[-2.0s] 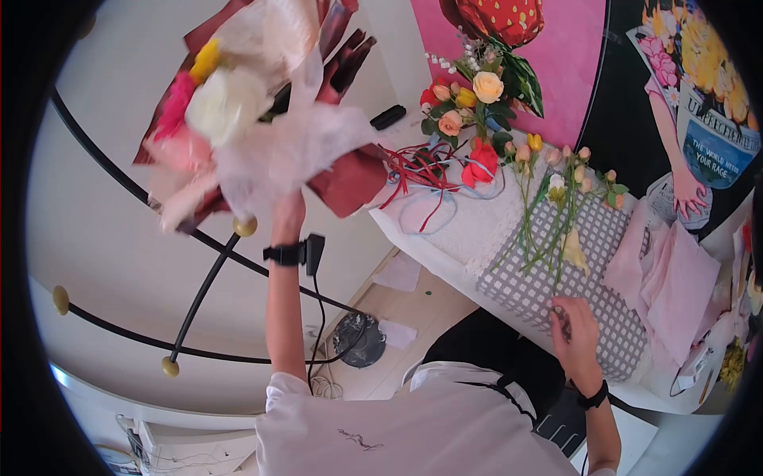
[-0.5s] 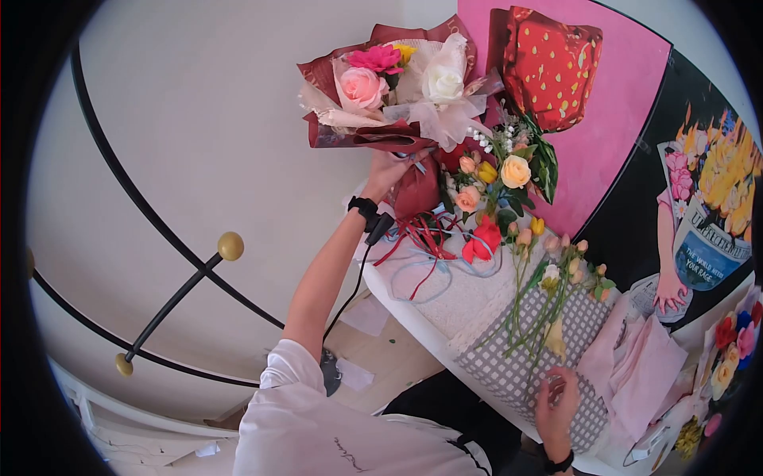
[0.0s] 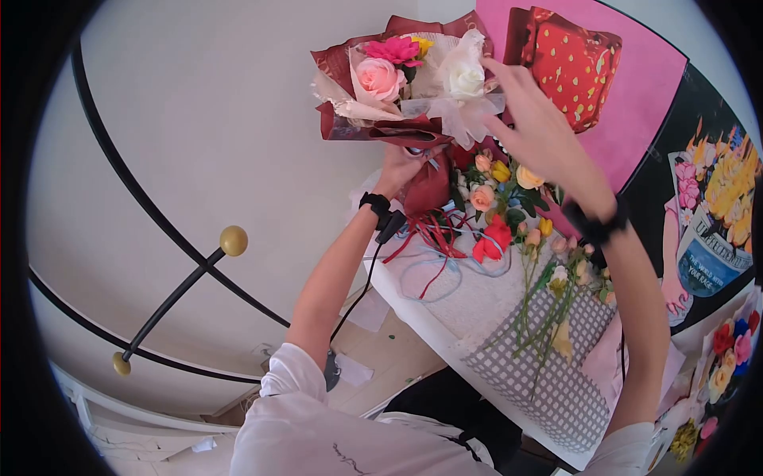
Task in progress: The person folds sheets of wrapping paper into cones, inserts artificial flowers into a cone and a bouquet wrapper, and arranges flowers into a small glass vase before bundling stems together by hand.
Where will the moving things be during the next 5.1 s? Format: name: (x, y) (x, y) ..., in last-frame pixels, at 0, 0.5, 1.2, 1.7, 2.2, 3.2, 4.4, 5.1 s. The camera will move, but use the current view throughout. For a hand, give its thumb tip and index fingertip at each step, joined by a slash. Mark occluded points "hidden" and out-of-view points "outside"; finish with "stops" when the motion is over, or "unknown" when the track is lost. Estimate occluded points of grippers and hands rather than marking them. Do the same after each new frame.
bouquet in burgundy wrapping: (411, 95) (403, 95) (401, 96) (405, 97) (411, 94) (417, 97) (445, 109) (445, 109)
yellow artificial flower: (421, 46) hidden hidden hidden hidden (487, 78) (501, 84) (501, 84)
left hand: (439, 150)/(429, 135) (439, 152)/(427, 135) (442, 151)/(428, 138) (439, 152)/(426, 135) (439, 151)/(429, 140) (432, 166)/(411, 139) (539, 462)/(553, 454) (548, 466)/(566, 461)
right hand: (495, 115)/(493, 73) (411, 46)/(419, 31) (403, 98)/(400, 86) (413, 93)/(411, 96) (432, 97)/(426, 94) (544, 88)/(531, 63) (555, 425)/(565, 427) (602, 404)/(600, 411)

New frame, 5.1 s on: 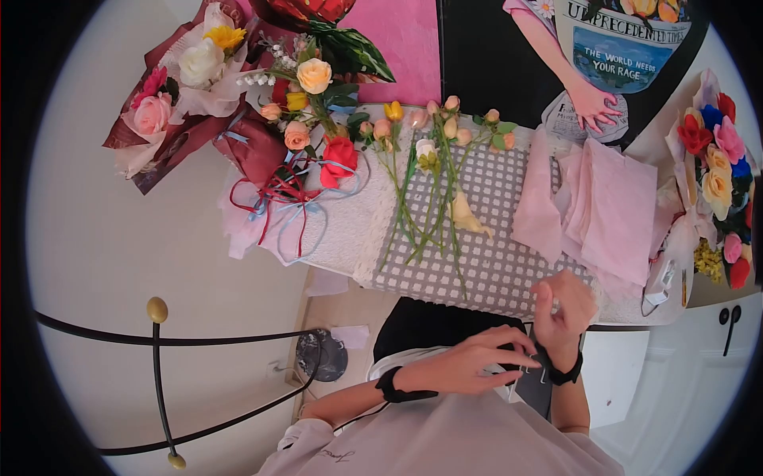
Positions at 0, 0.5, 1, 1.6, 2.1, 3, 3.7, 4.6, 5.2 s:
pink paper cone: (538, 202) (529, 199) (526, 220) (504, 271) (534, 282) (469, 310) (592, 166) (567, 88) (567, 101)
loose artificial flower stems: (432, 181) (432, 181) (427, 171) (421, 175) (423, 176) (423, 176) (423, 176) (423, 176) (420, 168)
left hand: (516, 377)/(537, 364) (451, 253)/(449, 228) (420, 241)/(426, 217) (423, 242)/(421, 219) (444, 289)/(431, 226) (455, 285)/(455, 284) (413, 222)/(407, 208) (469, 272)/(471, 246) (471, 230)/(458, 193)
right hand: (544, 281)/(545, 291) (541, 214)/(524, 187) (530, 244)/(523, 212) (523, 267)/(498, 229) (527, 275)/(521, 241) (495, 373)/(492, 348) (571, 281)/(585, 251) (534, 125)/(533, 125) (536, 146)/(539, 145)

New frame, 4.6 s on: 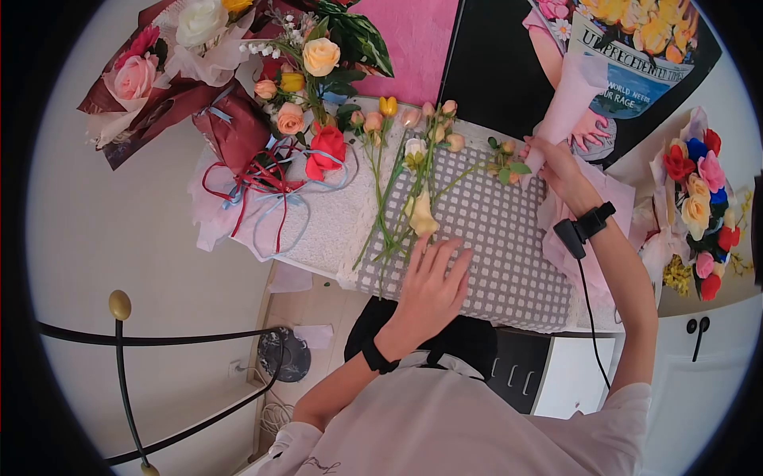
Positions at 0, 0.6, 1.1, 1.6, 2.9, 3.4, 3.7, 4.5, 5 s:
pink paper cone: (566, 107) (564, 119) (564, 110) (518, 77) (546, 148) stops
loose artificial flower stems: (411, 176) (412, 168) (381, 171) (387, 168) stops
pink wrapping paper sheet: (596, 226) (596, 226) (596, 226) (596, 226) (596, 226) (612, 232) (583, 247) (472, 258) (477, 251)
left hand: (463, 277)/(467, 251) (463, 234)/(452, 197) (447, 218)/(425, 179) (490, 281)/(497, 255) (492, 277)/(500, 253) (491, 276)/(500, 252) (485, 262)/(492, 240) (458, 268)/(448, 236) (451, 258)/(450, 223)
right hand: (530, 137)/(528, 138) (529, 158)/(530, 157) (528, 148)/(531, 142) (551, 127)/(555, 110) (608, 267)/(624, 271) (642, 257)/(644, 250) (600, 303)/(593, 288) (585, 301)/(605, 268) (622, 287)/(627, 264)

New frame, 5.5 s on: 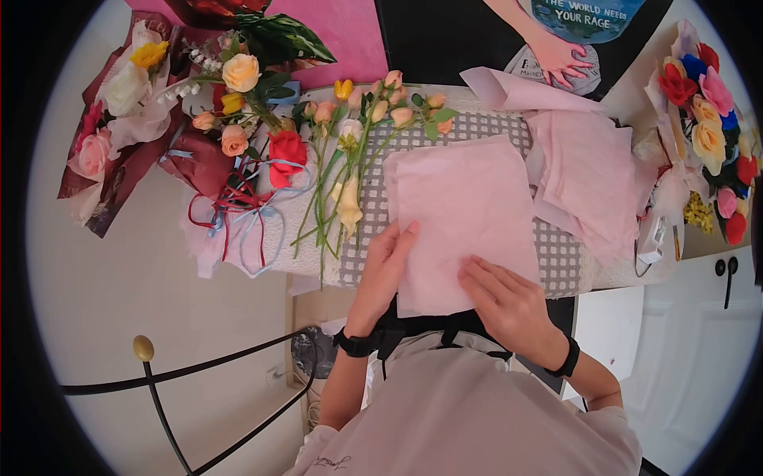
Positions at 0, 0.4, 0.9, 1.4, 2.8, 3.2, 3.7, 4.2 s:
pink wrapping paper sheet: (457, 226) (457, 225) (457, 223) (454, 227) (489, 253) (488, 235) (483, 228) (486, 226)
pink wrapping paper sheet: (465, 224) (464, 221) (464, 220) (460, 225) (490, 253) (488, 235) (483, 227) (487, 225)
left hand: (414, 225)/(428, 229) (425, 232)/(407, 208) (422, 233)/(396, 198) (420, 239)/(406, 189) (408, 281)/(440, 258) (401, 275)/(417, 260) (400, 266)/(403, 258) (400, 260)/(396, 254)
right hand: (485, 296)/(471, 274) (475, 302)/(454, 272) (471, 321)/(461, 271) (507, 305)/(490, 254) (568, 279)/(547, 251) (567, 279)/(553, 268) (554, 272)/(554, 266) (550, 280)/(553, 276)

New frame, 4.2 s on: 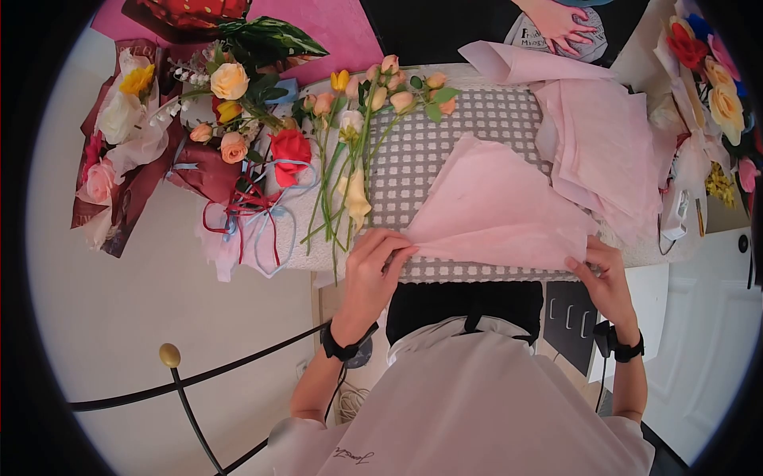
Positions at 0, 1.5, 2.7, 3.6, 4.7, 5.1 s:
pink wrapping paper sheet: (498, 208) (497, 214) (500, 212) (501, 212) (500, 214) (502, 243)
pink wrapping paper sheet: (498, 208) (497, 214) (500, 212) (501, 212) (500, 214) (502, 243)
left hand: (411, 250)/(406, 244) (406, 260)/(408, 252) (411, 253)/(403, 250) (411, 253)/(402, 250) (412, 256)/(404, 253) (407, 270)/(409, 253)
right hand: (569, 263)/(572, 259) (561, 277)/(560, 264) (564, 268)/(563, 256) (564, 268)/(565, 259) (558, 277)/(562, 261) (566, 295)/(560, 289)

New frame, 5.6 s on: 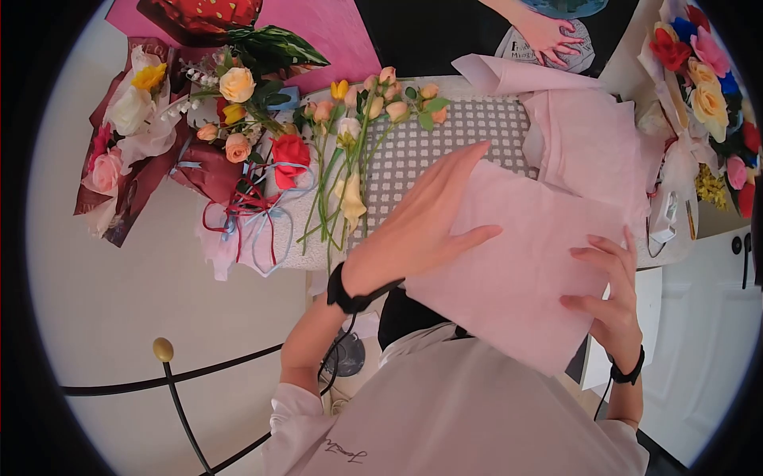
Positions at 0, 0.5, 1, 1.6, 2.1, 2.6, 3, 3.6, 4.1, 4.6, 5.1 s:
pink wrapping paper sheet: (522, 262) (560, 298) (483, 215) (457, 187) (463, 186) (454, 189) (456, 185) (454, 193) stops
pink wrapping paper sheet: (522, 262) (560, 298) hidden hidden hidden hidden hidden hidden hidden hidden hidden
pink wrapping paper sheet: (594, 145) (594, 145) (594, 145) (594, 145) (594, 145) (594, 145) (594, 145) (594, 145) (590, 156) (599, 150) (653, 144)
left hand: (489, 228)/(483, 147) (493, 310)/(512, 272) (450, 241)/(442, 219) (431, 212)/(427, 200) (434, 215)/(419, 186) (429, 236)/(426, 221) (433, 236)/(425, 217) (429, 224)/(426, 206) (428, 223)/(419, 196) stops
right hand: (573, 311)/(575, 302) (603, 318)/(616, 298) (555, 239)/(527, 222) (507, 201)/(506, 182) (512, 204)/(514, 182) (517, 215)/(513, 195) (515, 219)/(510, 202) (622, 180)/(634, 175) (621, 186)/(629, 187) (671, 164)/(671, 152) (704, 189)/(704, 182)

